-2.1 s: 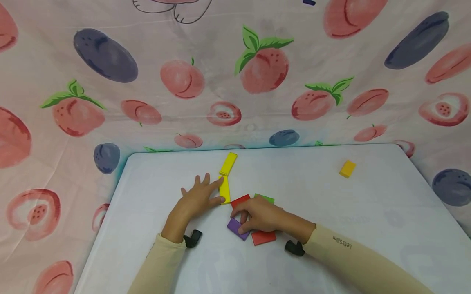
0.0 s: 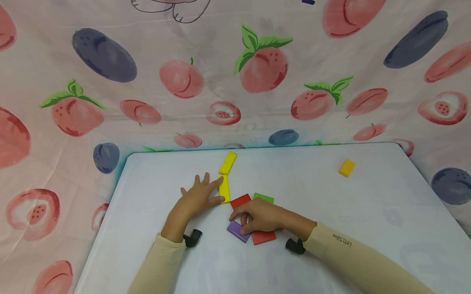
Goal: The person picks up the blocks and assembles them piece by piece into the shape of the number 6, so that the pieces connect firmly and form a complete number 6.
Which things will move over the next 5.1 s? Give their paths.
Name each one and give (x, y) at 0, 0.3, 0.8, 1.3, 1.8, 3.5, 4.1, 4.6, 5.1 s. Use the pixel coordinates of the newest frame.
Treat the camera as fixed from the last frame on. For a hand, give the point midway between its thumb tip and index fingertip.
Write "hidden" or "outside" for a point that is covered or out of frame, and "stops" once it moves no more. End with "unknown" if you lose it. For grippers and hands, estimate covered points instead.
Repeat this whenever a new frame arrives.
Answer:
golden-yellow block: (347, 168) (347, 168) (347, 168) (347, 168) hidden (347, 167) (330, 174) (301, 183) (281, 190)

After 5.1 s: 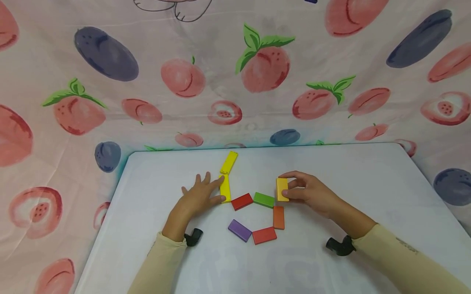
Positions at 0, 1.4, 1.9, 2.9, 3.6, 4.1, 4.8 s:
golden-yellow block: (283, 189) (231, 207) (228, 208) (227, 215) stops
right hand: (281, 185) (232, 203) (227, 204) (228, 211) (239, 226) (243, 232) (243, 202)

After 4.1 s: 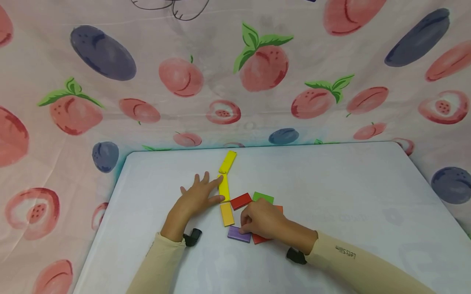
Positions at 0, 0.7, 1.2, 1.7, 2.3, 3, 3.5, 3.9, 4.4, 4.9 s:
right hand: (242, 232) (242, 202) (230, 212) (229, 216) (250, 198) (258, 195) (246, 199) stops

